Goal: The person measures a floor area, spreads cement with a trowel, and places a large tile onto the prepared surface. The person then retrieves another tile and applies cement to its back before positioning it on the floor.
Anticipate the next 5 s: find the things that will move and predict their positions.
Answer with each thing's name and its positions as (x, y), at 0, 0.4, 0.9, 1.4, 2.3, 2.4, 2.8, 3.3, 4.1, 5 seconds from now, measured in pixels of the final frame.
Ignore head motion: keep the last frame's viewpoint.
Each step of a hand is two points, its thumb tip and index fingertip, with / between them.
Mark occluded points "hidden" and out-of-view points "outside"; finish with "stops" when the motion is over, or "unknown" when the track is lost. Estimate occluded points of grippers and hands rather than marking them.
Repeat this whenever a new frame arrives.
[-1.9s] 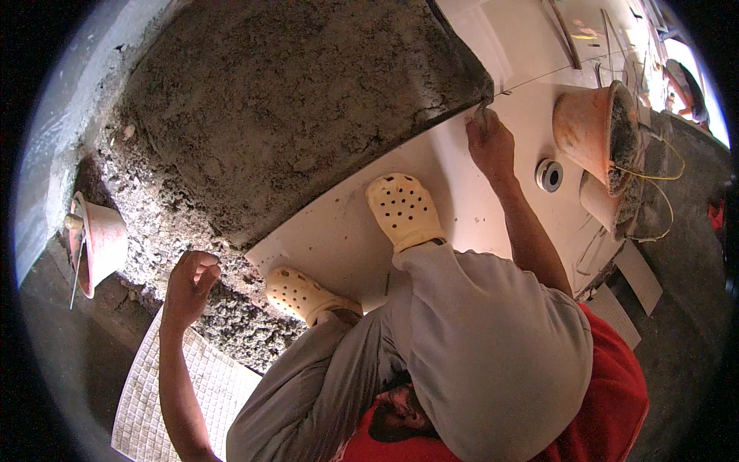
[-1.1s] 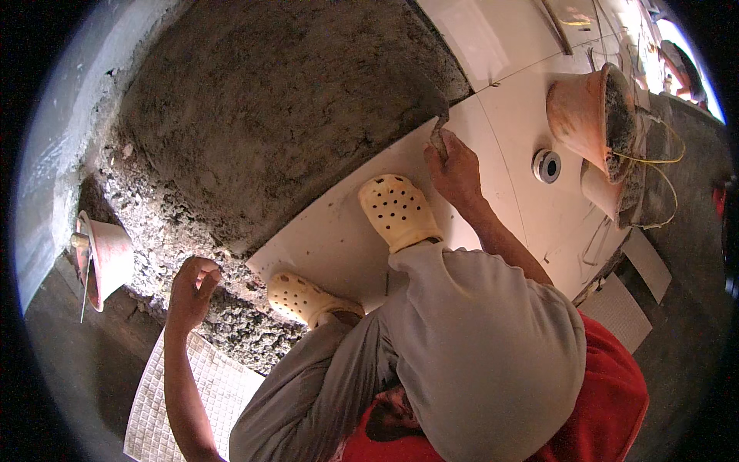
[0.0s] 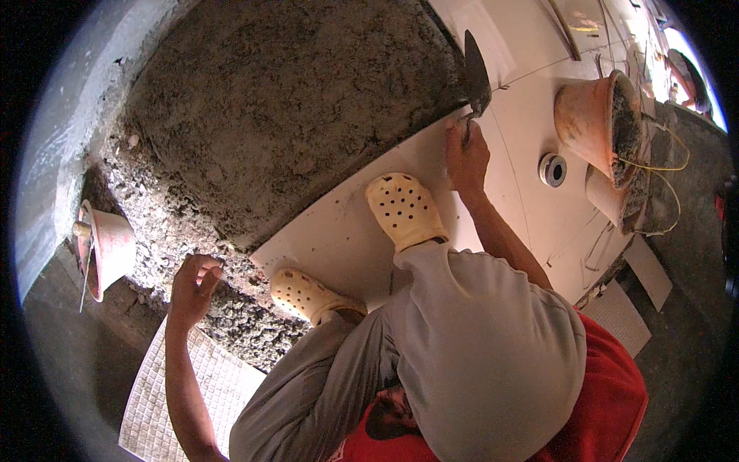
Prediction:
pointed steel trowel with wooden handle: (477, 88) (438, 110) (473, 89) (430, 86) outside outside outside (353, 4) (337, 43) outside
right hand: (452, 126)/(461, 132) (419, 146)/(432, 137) (459, 124)/(469, 119) (420, 120)/(433, 118) (377, 2)/(400, 6) outside (369, 5)/(392, 8) (356, 29)/(376, 25) (356, 83)/(369, 75) (372, 29)/(392, 21)

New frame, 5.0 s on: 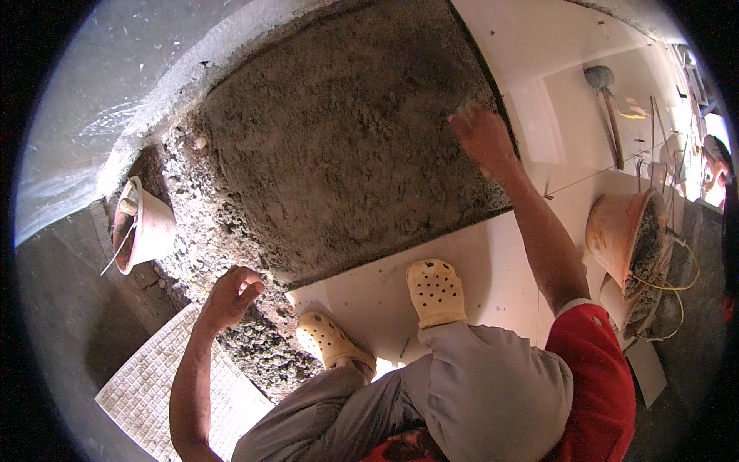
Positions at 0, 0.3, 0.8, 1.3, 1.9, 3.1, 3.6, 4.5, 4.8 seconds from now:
pointed steel trowel with wooden handle: (461, 88) (461, 71) (463, 27) (438, 35) (423, 53) (398, 20) (381, 90) (407, 58) (336, 94)
left hand: (261, 285)/(257, 283) (261, 285)/(256, 285) (262, 282)/(257, 283) (261, 283)/(259, 280) (258, 286)/(257, 283) (252, 288)/(250, 289) (239, 293)/(240, 287) (316, 307)/(319, 298) (307, 308)/(313, 300)
right hand: (450, 120)/(468, 114) (449, 111)/(466, 104) (452, 50)/(467, 55) (426, 64)/(449, 66) (428, 81)/(441, 68) (417, 46)/(426, 23) (386, 122)/(401, 100) (412, 78)/(428, 60) (336, 127)/(354, 113)

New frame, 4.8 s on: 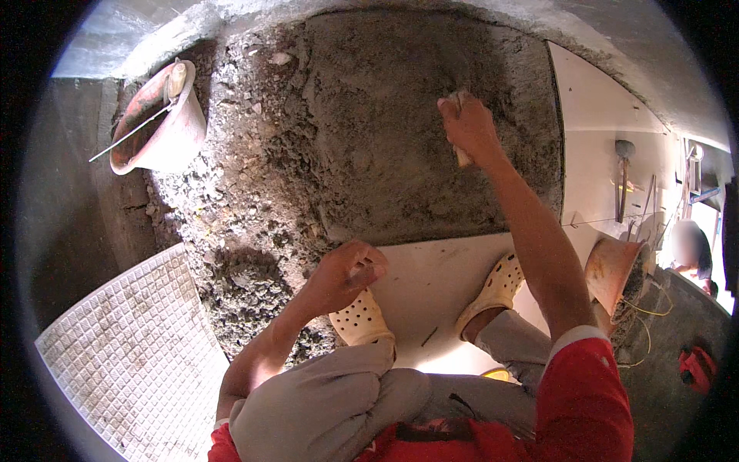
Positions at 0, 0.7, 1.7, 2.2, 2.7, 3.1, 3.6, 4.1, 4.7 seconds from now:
pointed steel trowel with wooden handle: (451, 79) (443, 88) (452, 76) (409, 39) (394, 33) (375, 26) (387, 47) (420, 129) (395, 127)
left hand: (382, 269)/(379, 264) (362, 264)/(359, 259) (354, 268)/(352, 265) (345, 272)/(343, 270) (342, 277)/(341, 273) (333, 269)/(335, 265) (326, 264)/(328, 259) (311, 250)/(314, 247) (298, 217)/(306, 220)
right hand: (443, 106)/(455, 102) (437, 108)/(438, 109) (459, 92)/(462, 100) (419, 73)/(428, 58) (409, 60)/(412, 40) (400, 59)/(402, 39) (410, 76)/(408, 53) (434, 164)/(437, 146) (396, 167)/(407, 144)

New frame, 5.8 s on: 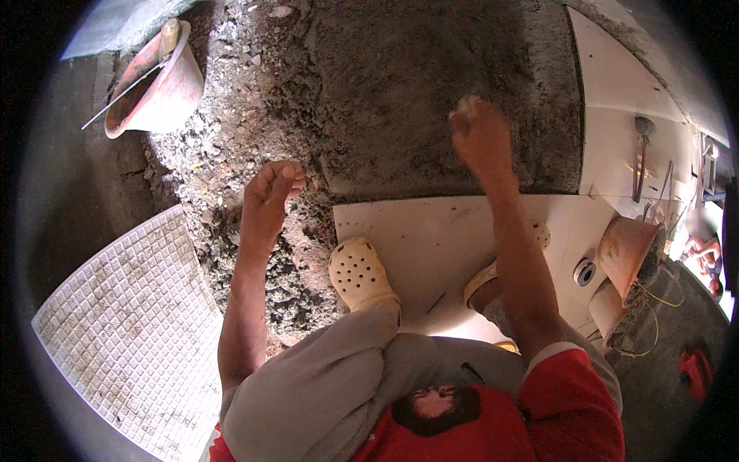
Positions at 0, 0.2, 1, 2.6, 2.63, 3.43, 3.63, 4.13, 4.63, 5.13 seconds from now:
pointed steel trowel with wooden handle: (461, 81) (424, 104) (441, 57) (413, 126) (401, 128) (398, 138) (344, 178) (556, 161) (507, 164) (502, 160)
left hand: (290, 166)/(299, 167) (289, 165)/(300, 166) (281, 167)/(294, 169) (263, 160)/(276, 158) (259, 158)/(272, 156) (215, 147)/(229, 142) (216, 144)/(228, 136) (212, 125)/(225, 115) (236, 99)/(249, 94) (263, 91)/(272, 90)
right hand: (452, 118)/(469, 101) (423, 153)/(442, 134) (432, 99)/(447, 78) (397, 178)/(416, 157) (390, 184)/(409, 164) (383, 207)/(397, 182) (357, 238)/(365, 216) (520, 177)/(536, 177) (489, 190)/(503, 189) (488, 190)/(497, 192)

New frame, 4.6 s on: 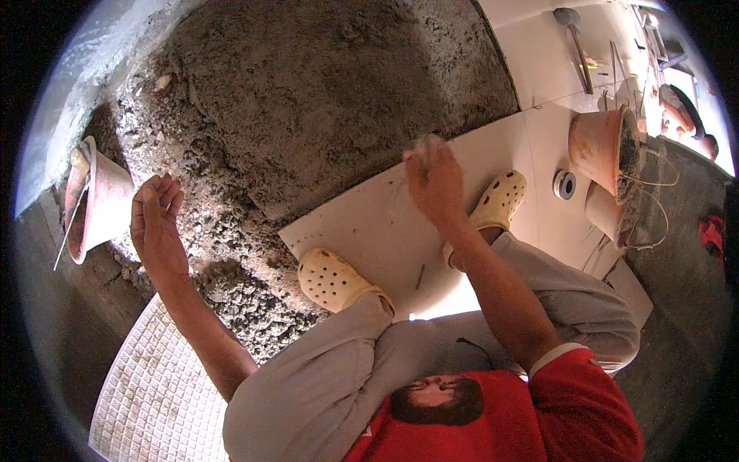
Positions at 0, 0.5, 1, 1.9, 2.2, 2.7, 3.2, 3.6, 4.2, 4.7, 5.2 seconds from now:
pointed steel trowel with wooden handle: (425, 115) (421, 113) (463, 66) (442, 59) (443, 28) (435, 18) (407, 1) (433, 40) (411, 105) (388, 73) (376, 130)
left hand: (147, 190)/(158, 178) (162, 172)/(173, 164) (161, 179)/(173, 171) (157, 188)/(170, 180) (156, 191)/(168, 183) (157, 191)/(169, 183) (154, 196)/(167, 187) (154, 200)/(166, 189) (152, 197)/(165, 187) (146, 209)/(158, 198) (147, 211)/(157, 201)
right hand: (417, 149)/(434, 141) (417, 149)/(432, 146) (458, 96)/(472, 90) (436, 95)/(445, 92) (443, 59)/(453, 54) (432, 47)/(448, 34) (414, 34)/(433, 23) (432, 80)/(443, 67) (403, 152)/(415, 139) (373, 119)/(390, 111) (359, 182)/(376, 163)

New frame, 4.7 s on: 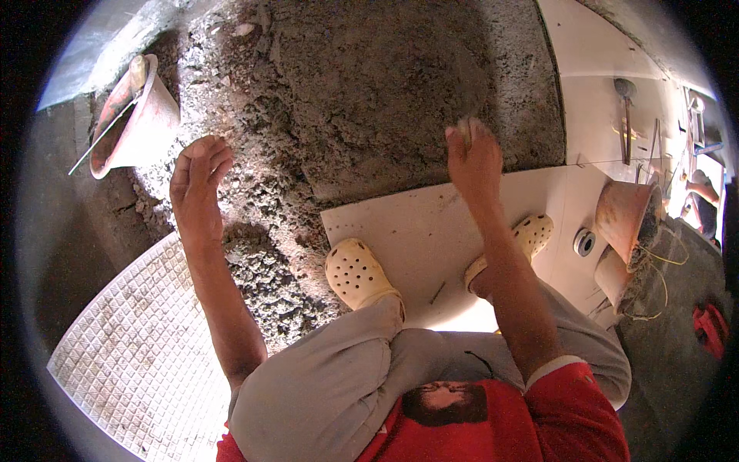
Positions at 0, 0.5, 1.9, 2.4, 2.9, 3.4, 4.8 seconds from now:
pointed steel trowel with wooden handle: (469, 97) (446, 145) (387, 173) (359, 183) (313, 184) (377, 180) (384, 169)
left hand: (201, 143)/(214, 137) (199, 146)/(211, 141) (163, 200)/(176, 185) (167, 197)/(177, 183) (165, 204)/(175, 188) stops
right hand: (445, 134)/(460, 131) (417, 188)/(436, 175) (349, 240)/(373, 227) (326, 250)/(347, 228) (316, 244)/(333, 223) (414, 201)/(420, 179) (422, 184)/(424, 166)

